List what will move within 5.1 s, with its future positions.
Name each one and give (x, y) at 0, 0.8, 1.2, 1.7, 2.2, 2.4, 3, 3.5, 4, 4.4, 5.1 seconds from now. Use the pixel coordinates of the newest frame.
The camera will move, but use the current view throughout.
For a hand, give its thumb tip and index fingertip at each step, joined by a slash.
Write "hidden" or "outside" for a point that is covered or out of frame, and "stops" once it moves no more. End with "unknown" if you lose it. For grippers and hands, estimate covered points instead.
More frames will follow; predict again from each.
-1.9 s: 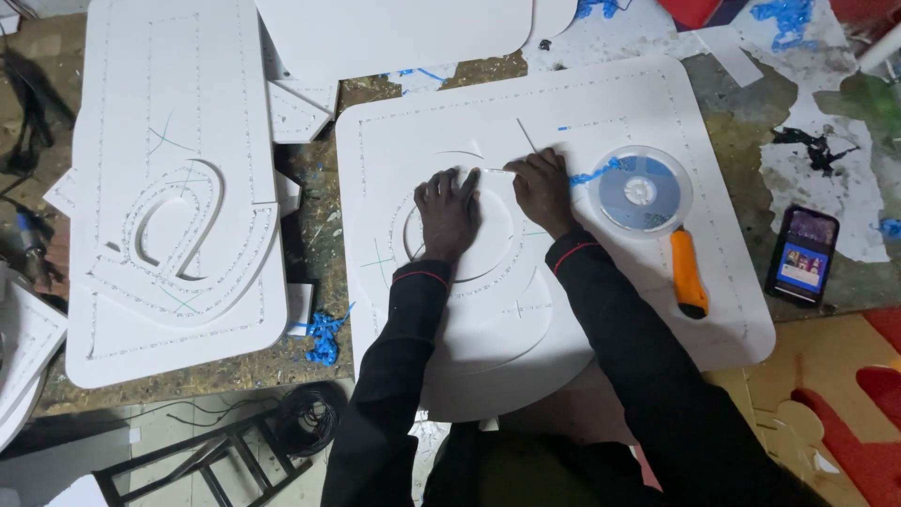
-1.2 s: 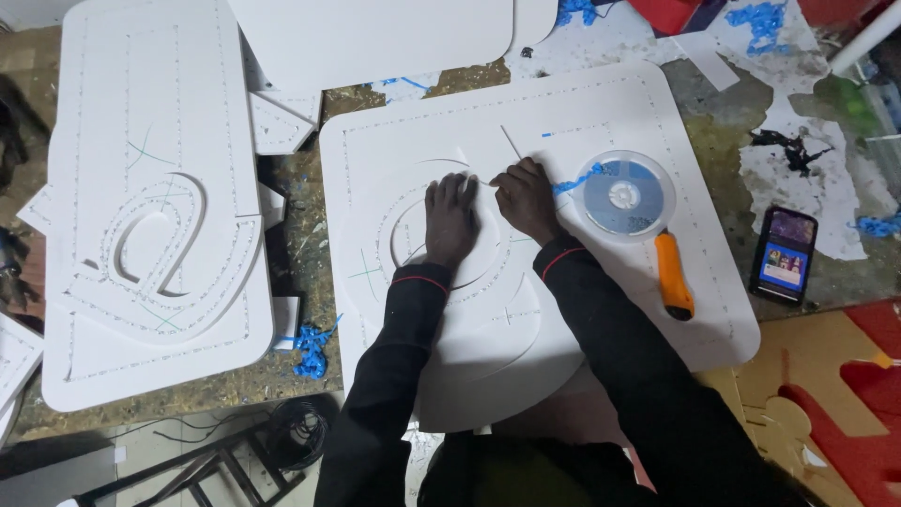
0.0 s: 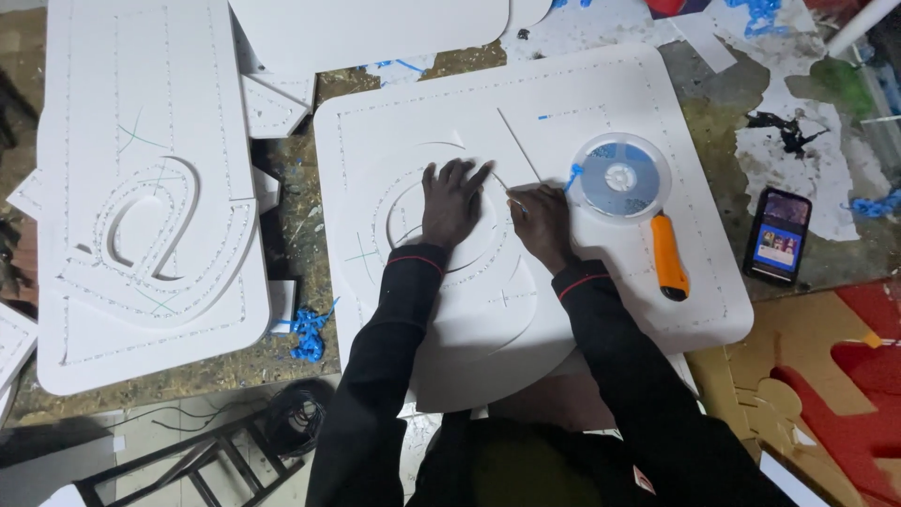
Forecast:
white LED strip with blue backing: (507, 193) (502, 197) (504, 203) (533, 226) (547, 258) (547, 259) (524, 237) (531, 222) (527, 228) (524, 232) (532, 240)
left hand: (481, 190)/(492, 165) (486, 206)/(503, 186) (486, 205)/(500, 178) (487, 205)/(501, 180) (502, 201)/(501, 176) (508, 217)/(509, 187) (509, 221)/(504, 184) (513, 220)/(510, 182) (510, 218)/(511, 185) (516, 207)/(508, 184) (532, 231)/(509, 193)
right hand: (508, 199)/(504, 192) (509, 209)/(499, 200) (510, 212)/(507, 207) (548, 254)/(547, 244) (569, 298)/(568, 288) (567, 296)/(570, 294) (526, 259)/(534, 229) (543, 254)/(534, 235) (542, 260)/(532, 244) (540, 259)/(529, 246) (539, 253)/(532, 241)

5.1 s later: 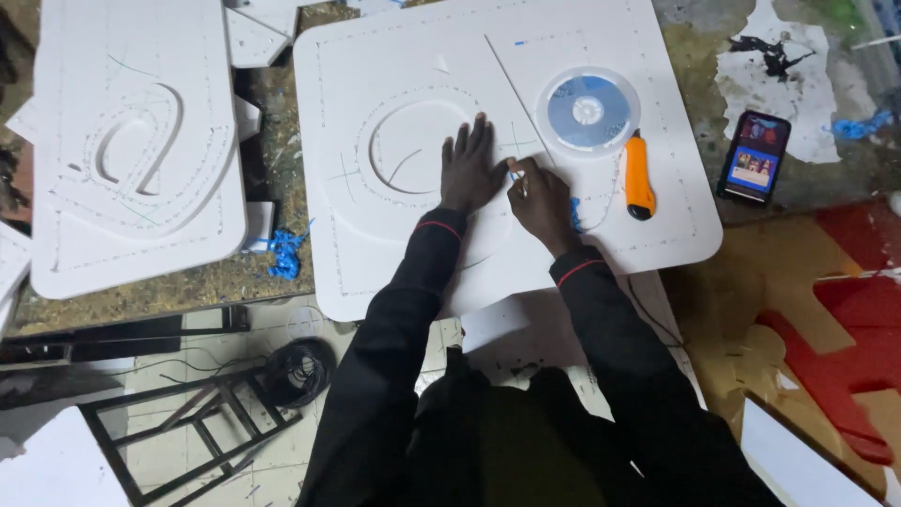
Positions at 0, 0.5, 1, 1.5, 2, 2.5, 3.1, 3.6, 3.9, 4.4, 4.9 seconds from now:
clear and blue LED strip reel: (588, 111) (588, 111) (588, 111) (588, 111) (588, 111) (588, 111) (588, 111) (534, 147) (504, 118) (494, 115) (405, 135)
orange utility knife: (639, 176) (639, 176) (639, 176) (639, 176) (639, 176) (652, 168) (662, 172) stops
white LED strip with blue backing: (514, 173) (546, 203) (539, 218) (560, 209) (579, 218) (586, 227) (585, 201) (582, 200) (576, 226) (536, 254) (550, 185)
left hand: (512, 161)/(490, 124) (513, 155)/(490, 124) (512, 200)/(520, 167) (519, 181)/(515, 152) (588, 168)/(582, 159) (581, 198)/(582, 172) (593, 190)/(596, 191) (554, 176)/(586, 204) (517, 153)/(547, 160) (510, 169)/(498, 153) (385, 162)/(358, 138)
right hand: (518, 180)/(510, 166) (568, 234)/(564, 205) (565, 242)/(558, 229) (579, 244)/(581, 220) (601, 231)/(598, 218) (622, 190)/(659, 154) (623, 171)/(602, 176) (584, 175)/(576, 163) (601, 276)/(585, 274) (508, 214)/(512, 222) (574, 176)/(614, 117)

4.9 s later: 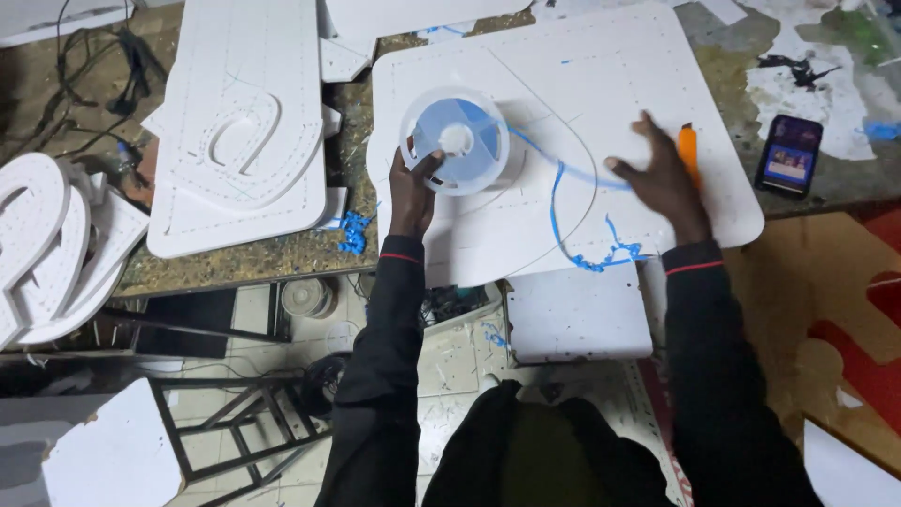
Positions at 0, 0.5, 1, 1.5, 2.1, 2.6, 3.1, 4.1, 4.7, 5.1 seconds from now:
clear and blue LED strip reel: (455, 141) (531, 151) (504, 193) (433, 199) (507, 162) (496, 179) (420, 169) (487, 168) (455, 168) (434, 157)
white LED strip with blue backing: (584, 175) (593, 182) (567, 188) (560, 191) (553, 180) (569, 216) (681, 119) (670, 135) (487, 164) (629, 77)
left hand: (442, 149)/(419, 132) (535, 156)/(506, 142) (496, 203)/(495, 163) (413, 208)/(416, 170) (490, 172)/(504, 154) (493, 183)/(499, 165) (405, 177)/(416, 143) (470, 172)/(486, 143) (434, 176)/(447, 151) (407, 162)/(425, 134)
right hand: (606, 163)/(642, 114) (572, 180)/(567, 192) (568, 202)/(564, 127) (554, 144)/(530, 152) (530, 180)/(527, 143) (534, 167)/(538, 170) (717, 81)/(710, 82) (727, 119)/(703, 115) (481, 178)/(468, 147) (661, 95)/(625, 70)

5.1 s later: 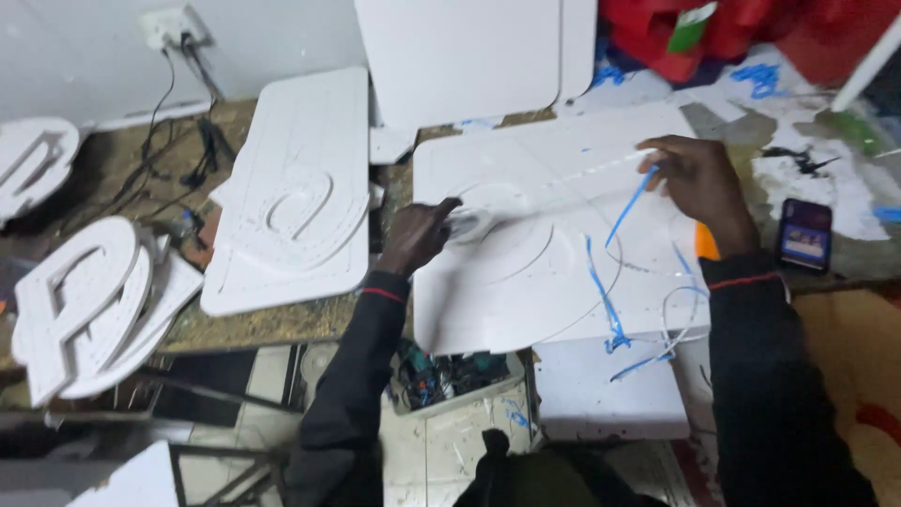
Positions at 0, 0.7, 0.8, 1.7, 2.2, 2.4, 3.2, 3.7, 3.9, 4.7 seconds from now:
clear and blue LED strip reel: (466, 224) (575, 214) (553, 215) (491, 211) (530, 197) (563, 206) (423, 231) (519, 214) (531, 211) (463, 238)
white LED strip with blue backing: (641, 158) (602, 220) (600, 214) (539, 203) (616, 230) (590, 215) (595, 161) (547, 214) (561, 215) (655, 220)
left hand: (443, 227)/(460, 203) (557, 218)/(577, 199) (534, 220)/(556, 196) (473, 211)/(488, 195) (514, 199)/(531, 186) (543, 213)/(560, 196) (406, 242)/(414, 218) (499, 219)/(515, 206) (512, 218)/(527, 197) (448, 248)/(458, 232)
right hand: (671, 173)/(637, 153) (606, 228)/(594, 212) (609, 222)/(594, 209) (541, 205)/(534, 201) (626, 222)/(638, 174) (584, 225)/(578, 190) (609, 161)/(595, 156) (533, 227)/(534, 193) (554, 228)/(541, 199) (498, 253)/(488, 200)

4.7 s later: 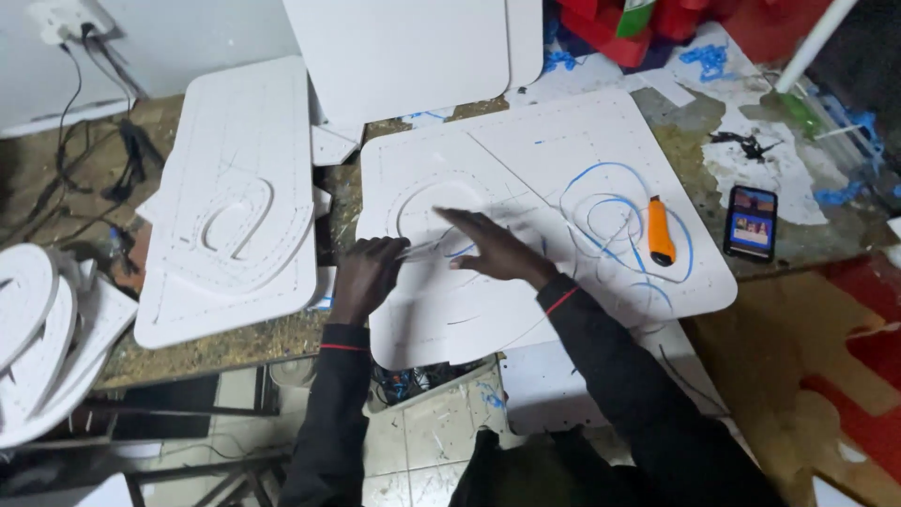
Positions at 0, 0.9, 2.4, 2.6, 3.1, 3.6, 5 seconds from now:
clear and blue LED strip reel: (414, 251) (568, 127) stops
white LED strip with blue backing: (605, 225) (547, 256) (537, 237) (532, 229) (526, 237) (528, 240) (538, 259)
left hand: (399, 262)/(408, 245) (513, 266)/(518, 246) (501, 247)/(510, 219) (505, 242)/(514, 216) (503, 249)/(520, 229) (509, 261)/(528, 235) (522, 268)/(537, 250)
right hand: (450, 266)/(435, 212) (550, 265)/(548, 264) (544, 234)/(535, 217) (537, 237)/(534, 215) (532, 243)/(525, 236) (537, 254)/(526, 245) (543, 272)/(535, 264)

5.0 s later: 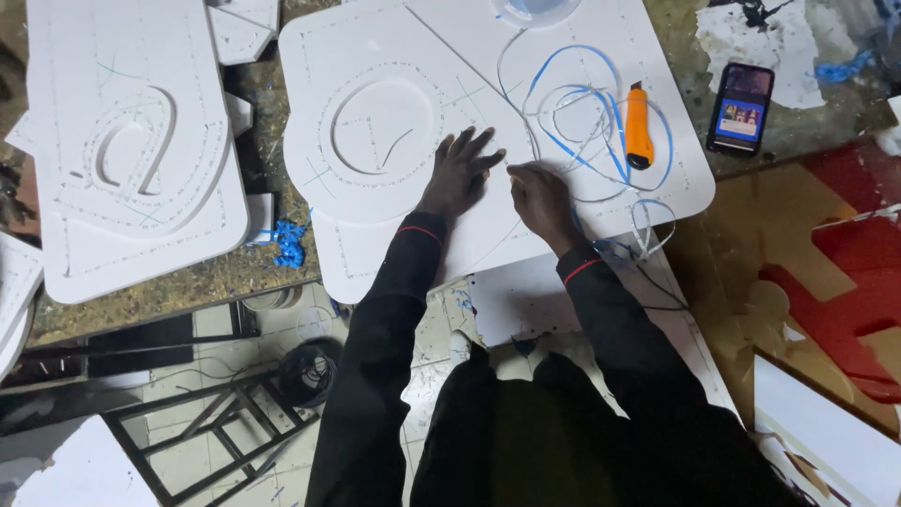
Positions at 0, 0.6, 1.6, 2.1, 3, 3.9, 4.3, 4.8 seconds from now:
large white curved letter cutout: (415, 158) (407, 204) (411, 194) (414, 228) stops
white LED strip with blue backing: (507, 165) (504, 161) (500, 141) (468, 146) (473, 144) (474, 152) (477, 155) (485, 157)
left hand: (490, 174)/(506, 152) (476, 165)/(481, 145) (475, 154)/(460, 101) (445, 166)/(414, 120) (454, 165)/(450, 150) (458, 178)/(467, 155) (464, 176)/(472, 156) (468, 179)/(477, 154)
right hand: (514, 179)/(505, 170) (513, 167)/(504, 161) (512, 149)/(506, 143) (483, 152)/(473, 147) (495, 141)/(481, 138) (489, 156)/(479, 156) (488, 157)/(478, 157) (495, 160)/(486, 154)

